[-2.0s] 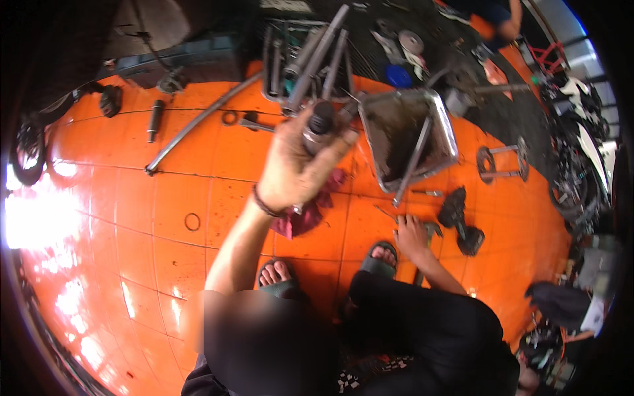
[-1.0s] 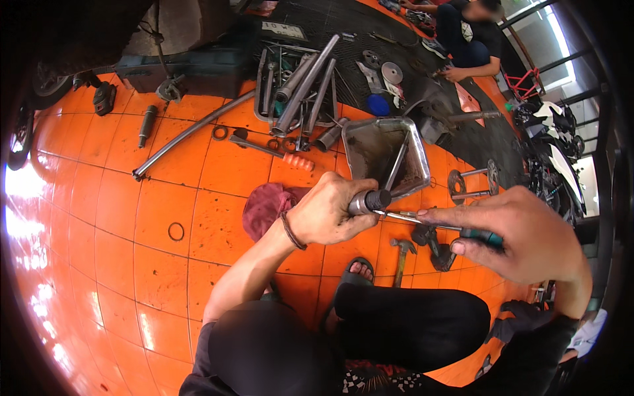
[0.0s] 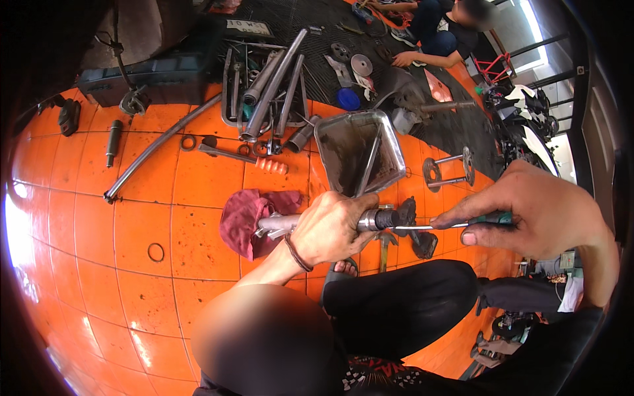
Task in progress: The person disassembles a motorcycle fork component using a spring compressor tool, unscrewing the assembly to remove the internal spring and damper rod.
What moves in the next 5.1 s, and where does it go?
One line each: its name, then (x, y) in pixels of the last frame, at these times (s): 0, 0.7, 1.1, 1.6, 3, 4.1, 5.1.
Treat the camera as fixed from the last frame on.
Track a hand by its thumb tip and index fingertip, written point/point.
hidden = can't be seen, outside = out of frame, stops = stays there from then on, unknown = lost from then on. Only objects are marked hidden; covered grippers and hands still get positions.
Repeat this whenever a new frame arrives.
silver fork tube: (309, 224) (308, 215) (316, 219) (313, 209) (304, 216) (298, 224) (293, 225)
green-handled screwdriver: (461, 225) (429, 231) (444, 240) (410, 224) (378, 226) (397, 229) (392, 224)
black coil spring: (387, 218) (387, 190) (399, 205) (384, 176) (394, 174) (383, 185) (377, 186)
left hand: (373, 222)/(372, 213) (365, 202)/(363, 184) (378, 215)/(376, 198) (373, 194)/(367, 177) (370, 191)/(359, 176) (369, 200)/(357, 185) (361, 206)/(355, 190)
right hand: (469, 243)/(447, 228) (445, 260)/(425, 231) (456, 260)/(438, 233) (425, 256)/(414, 217) (363, 236)/(383, 204) (393, 246)/(391, 209) (390, 231)/(383, 208)

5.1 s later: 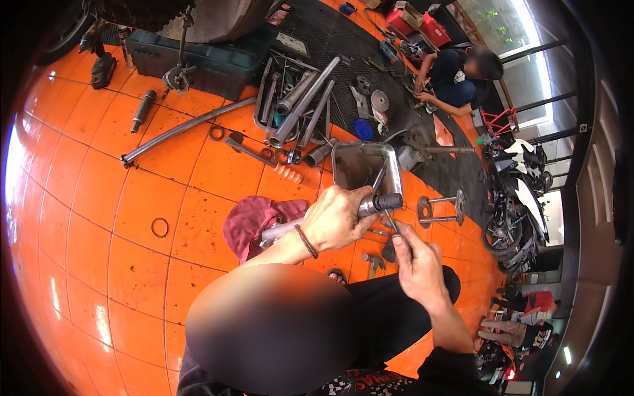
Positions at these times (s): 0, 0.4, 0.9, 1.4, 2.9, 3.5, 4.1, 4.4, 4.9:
silver fork tube: (312, 223) (312, 223) (313, 226) (314, 227) (313, 228) (317, 241) (311, 233) (326, 246) (321, 247)
green-handled screwdriver: (398, 233) (388, 236) (381, 238) (371, 253) (395, 246) (424, 261) (415, 248) (429, 273) (420, 281)
black coil spring: (389, 201) (394, 207) (398, 212) (402, 215) (400, 214) (393, 237) (385, 226) (394, 261) (408, 262)
left hand: (373, 215)/(370, 202) (373, 217)/(369, 202) (378, 225)/(373, 201) (388, 234)/(373, 212) (399, 242)/(377, 214) (379, 252)/(381, 237) (370, 236)/(366, 222) (377, 263)/(378, 248) (378, 266)/(380, 249)
right hand: (396, 237)/(392, 220) (387, 243)/(381, 230) (377, 244)/(364, 256) (377, 245)/(357, 256) (392, 250)/(388, 264) (427, 271)/(434, 273) (414, 265)/(419, 256) (429, 290)/(434, 277) (411, 290)/(416, 279)

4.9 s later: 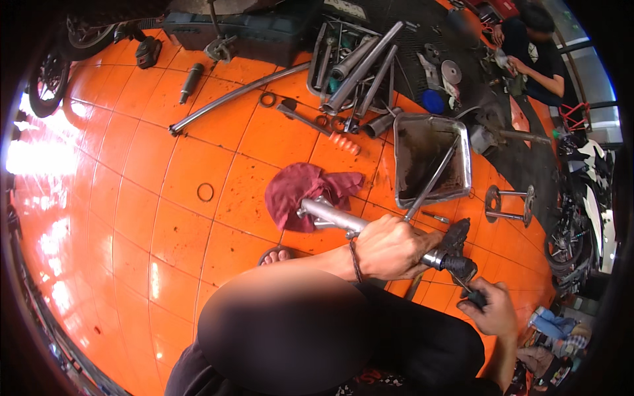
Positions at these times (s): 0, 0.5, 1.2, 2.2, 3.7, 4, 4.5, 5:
silver fork tube: (365, 229) (349, 227) (339, 141) (298, 223) (319, 251) (349, 244) (365, 252) (361, 243)
red rag: (302, 193) (302, 193) (302, 193) (406, 201) (407, 191) (430, 223) (439, 218) (451, 165)
black coil spring: (459, 265) (413, 266) (358, 100) (376, 232) hidden hidden hidden hidden
left hand: (424, 262)/(430, 243) (401, 271)/(392, 257) (375, 132)/(362, 127) (348, 230)/(345, 222) (358, 268)/(338, 265) (367, 264)/(353, 249) (371, 267)/(351, 263) (338, 265)/(315, 245)
right hand: (455, 297)/(464, 286) (410, 225)/(420, 221) (397, 236)/(407, 228) (419, 219)/(410, 216) (368, 230)/(379, 225) (377, 241)/(386, 239) (396, 245)/(405, 239) (401, 218)/(417, 214)

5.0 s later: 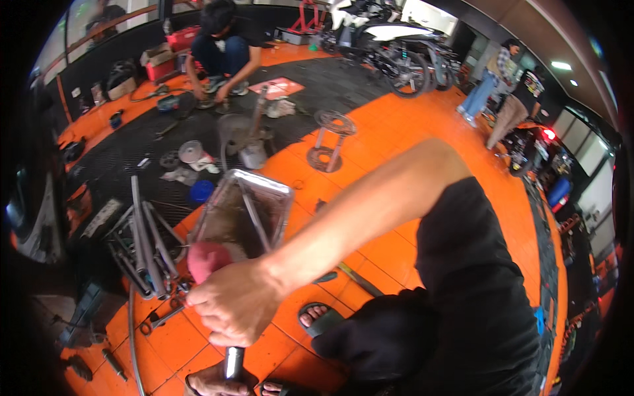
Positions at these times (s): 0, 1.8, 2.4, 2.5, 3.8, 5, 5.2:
silver fork tube: (234, 364) (199, 384) (200, 370) (198, 370) (178, 370) stops
red rag: (209, 260) hidden (233, 343) stops
black coil spring: hidden (233, 248) (254, 309) (254, 309) (276, 318) (262, 305) (246, 282)
left hand: (244, 385)/(229, 387) (219, 381)/(215, 395) (207, 345)/(204, 353) (208, 343)/(204, 349) (180, 343)/(181, 355) stops
right hand: (228, 328)/(230, 315) (257, 231)/(258, 224) (273, 312)/(280, 312) (275, 313)/(281, 311) (271, 330)/(260, 325) (257, 319)/(250, 308) (248, 301)/(250, 286)

